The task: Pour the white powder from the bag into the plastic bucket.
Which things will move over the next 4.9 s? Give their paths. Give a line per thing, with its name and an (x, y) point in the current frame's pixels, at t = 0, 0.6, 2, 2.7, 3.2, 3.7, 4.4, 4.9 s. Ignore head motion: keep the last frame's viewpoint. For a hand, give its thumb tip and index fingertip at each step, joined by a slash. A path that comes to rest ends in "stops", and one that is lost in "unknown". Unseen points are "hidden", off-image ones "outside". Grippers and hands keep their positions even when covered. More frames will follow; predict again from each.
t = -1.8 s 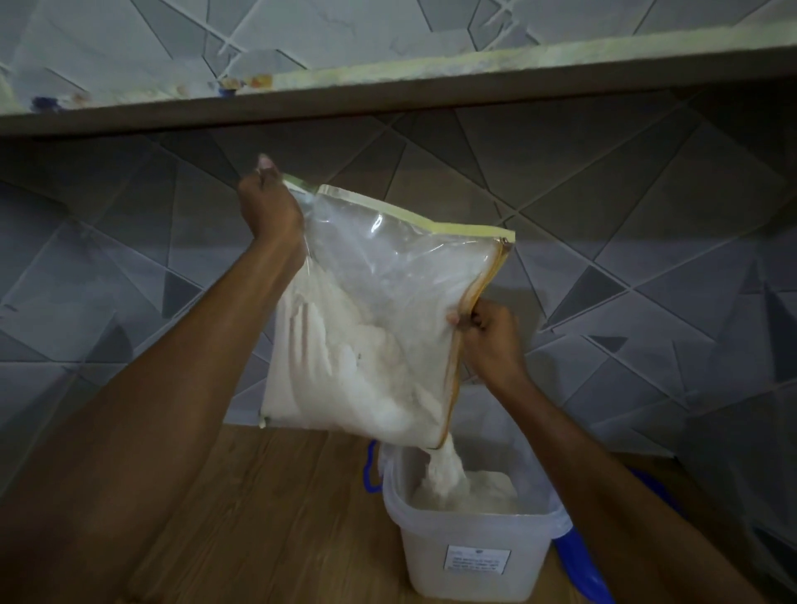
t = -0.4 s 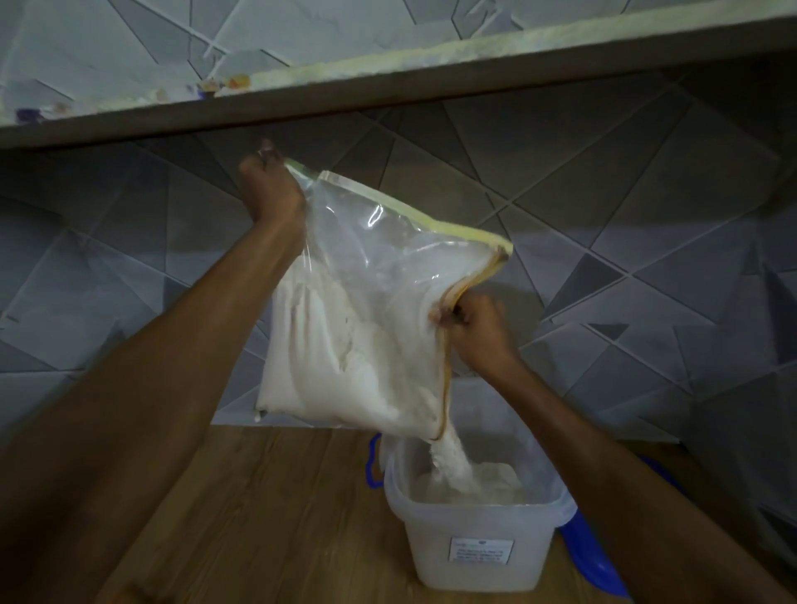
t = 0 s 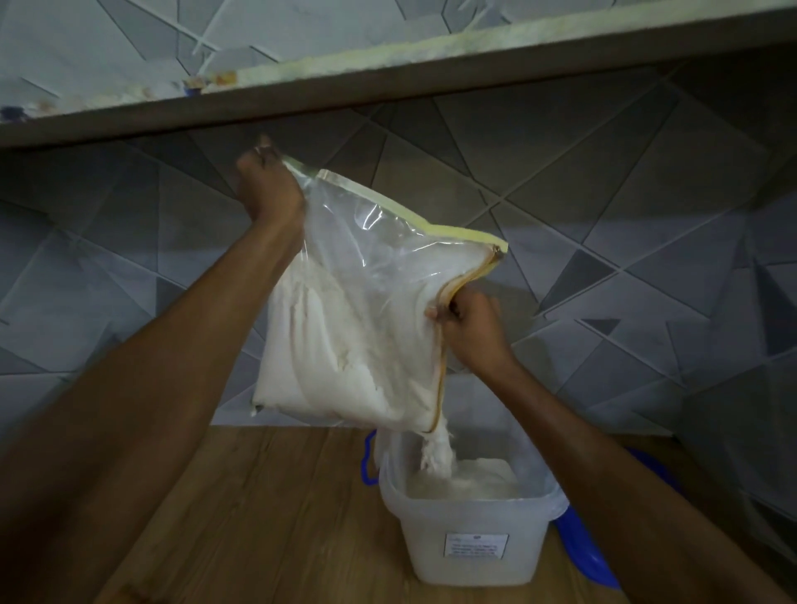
clear zipper bag with yellow trim: (364, 306) (376, 318) (380, 328) (348, 323) (366, 320) (384, 315) (408, 309) (412, 309)
left hand: (263, 142)/(280, 161) (271, 153)/(291, 177) (269, 163)/(287, 191) (222, 302)/(254, 307) (280, 436)/(298, 419) (275, 385)/(287, 382) (265, 360)/(291, 349) (261, 350)/(295, 343)
right hand: (428, 309)/(437, 318) (443, 321)/(448, 323) (327, 221)/(345, 217) (295, 209)/(303, 221) (311, 198)/(311, 211) (353, 191)/(356, 210) (392, 182)/(395, 206) (406, 181)/(413, 207)

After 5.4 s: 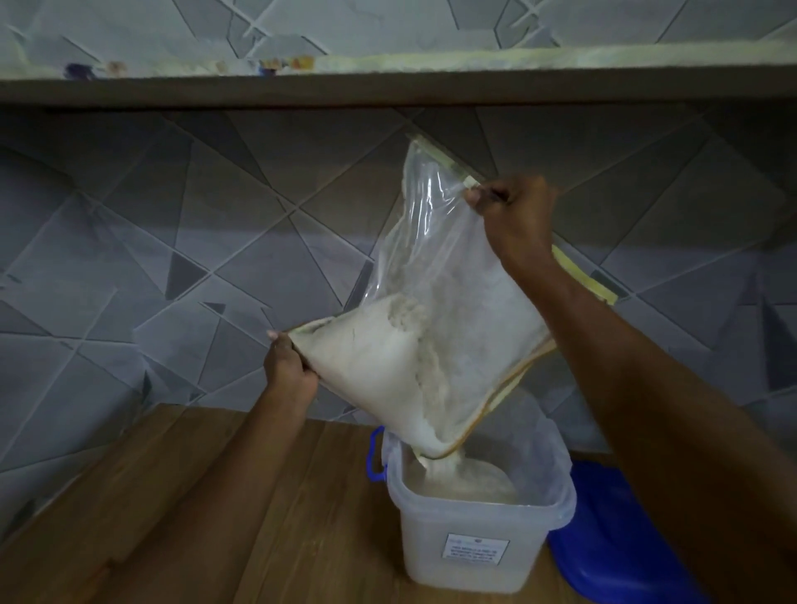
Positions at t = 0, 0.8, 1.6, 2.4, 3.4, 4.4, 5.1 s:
clear zipper bag with yellow trim: (445, 311) (462, 316) (468, 314) (463, 310) (471, 309) (483, 305) (476, 307)
left hand: (275, 327)/(314, 327) (279, 332)/(307, 337) (311, 318)/(332, 322) (289, 312)/(317, 324) (281, 305)/(301, 322) (285, 302)/(299, 316) (296, 297)/(302, 302)
right hand: (471, 191)/(478, 219) (495, 197)/(504, 223) (514, 197)/(511, 208) (511, 196)/(519, 217) (535, 201)/(527, 206) (571, 205)/(563, 208) (554, 199)/(553, 201)

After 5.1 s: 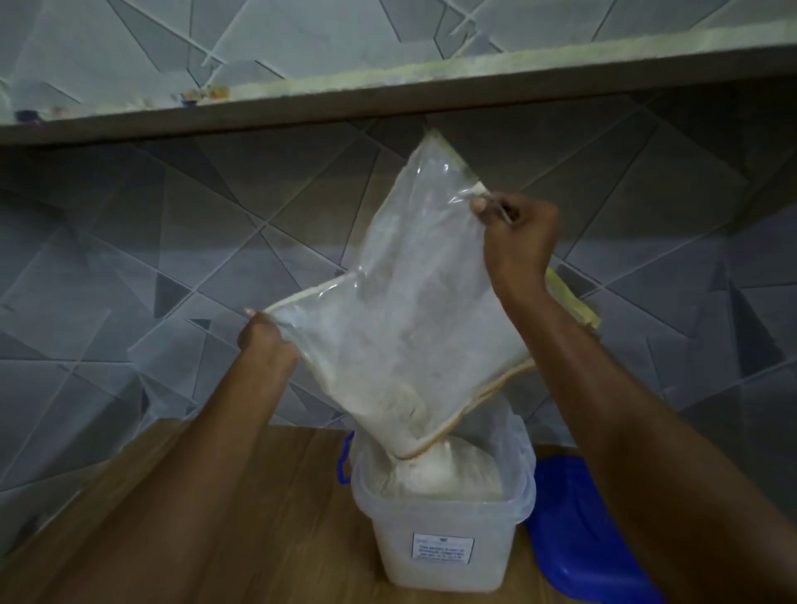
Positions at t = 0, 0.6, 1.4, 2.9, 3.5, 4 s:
clear zipper bag with yellow trim: (426, 309) (435, 293) (447, 286) (458, 277) (450, 281) (455, 269)
left hand: (258, 309)/(268, 314) (245, 288)/(269, 296) (265, 272)/(288, 278) (279, 247)/(303, 260) (283, 247)/(304, 260) (275, 245)/(298, 260)
right hand: (480, 201)/(477, 203) (517, 186)/(513, 192) (538, 194)/(534, 194) (552, 179)/(550, 187) (531, 192)/(527, 204) (544, 188)/(542, 193)

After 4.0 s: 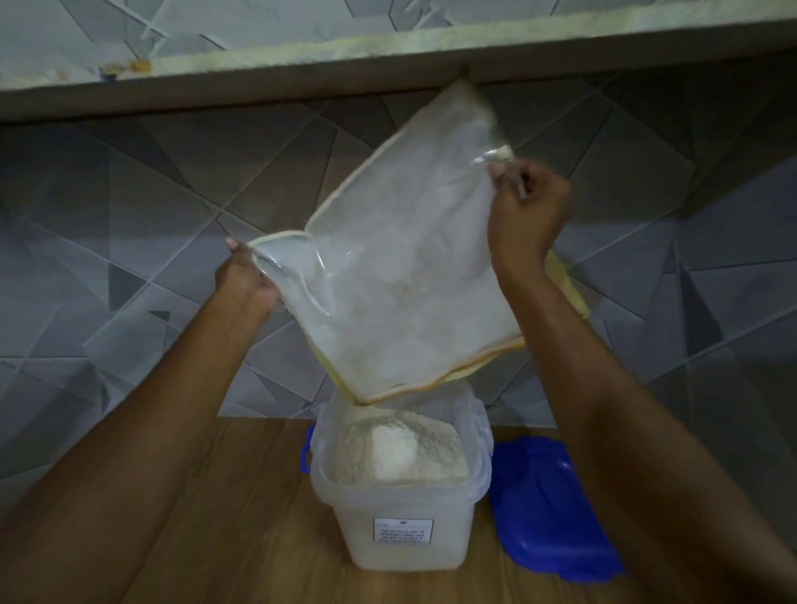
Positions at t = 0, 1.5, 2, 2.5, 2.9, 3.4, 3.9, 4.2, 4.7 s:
clear zipper bag with yellow trim: (411, 255) (397, 258) (398, 260) (399, 260) (398, 250) (385, 259) stops
left hand: (225, 232)/(254, 247) (214, 266)/(248, 278) (250, 320)/(285, 319) (335, 373)/(334, 372) (315, 359)/(317, 355) (310, 363)/(315, 358) (305, 362)/(310, 355) stops
right hand: (492, 172)/(489, 177) (470, 162)/(470, 164) (472, 151)/(475, 155) (488, 157)/(490, 161) (490, 176)/(493, 179) (478, 181)/(480, 184) (467, 184)/(469, 186) (463, 183)/(466, 186) (457, 178)/(461, 181)

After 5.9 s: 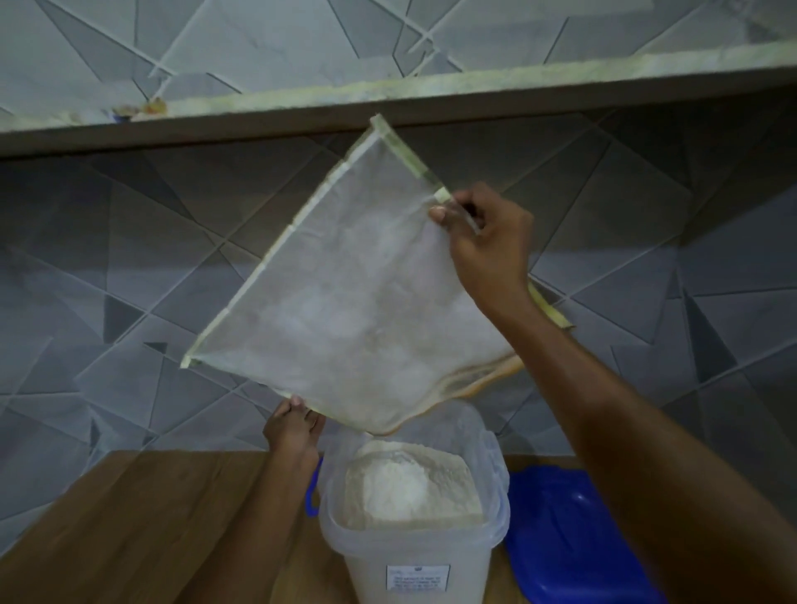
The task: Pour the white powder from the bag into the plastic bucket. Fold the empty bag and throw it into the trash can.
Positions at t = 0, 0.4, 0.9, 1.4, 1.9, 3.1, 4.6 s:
clear zipper bag with yellow trim: (371, 293) (377, 284) (387, 282) (377, 293) (392, 300) (226, 435) (192, 552)
left hand: (304, 401)/(308, 395) (310, 395)/(315, 388) (315, 402)/(317, 392) (303, 400)/(306, 389) (294, 386)/(292, 376) (85, 480)/(88, 481) (120, 525)/(123, 512)
right hand: (449, 201)/(457, 213) (459, 197)/(462, 205) (455, 203)/(460, 211) (452, 202)/(460, 211) (472, 183)/(471, 183) (318, 349)/(331, 343) (232, 506)/(245, 495)

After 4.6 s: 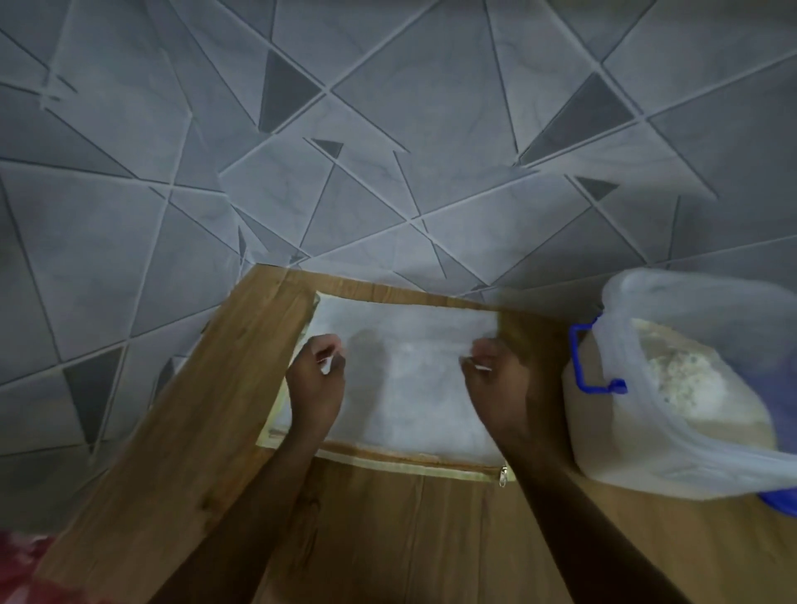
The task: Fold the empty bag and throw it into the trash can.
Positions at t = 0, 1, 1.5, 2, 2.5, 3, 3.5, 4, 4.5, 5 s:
blue plastic lid: (782, 502) (782, 502) (782, 502) (782, 502) (787, 439) outside outside outside (718, 361) (734, 366)
left hand: (342, 355)/(341, 343) (779, 522)/(792, 500) outside outside outside/(756, 450) outside outside outside outside (773, 398)/(708, 383)
right hand: (462, 359)/(471, 349) outside outside outside outside outside outside outside (768, 303)/(759, 285) outside

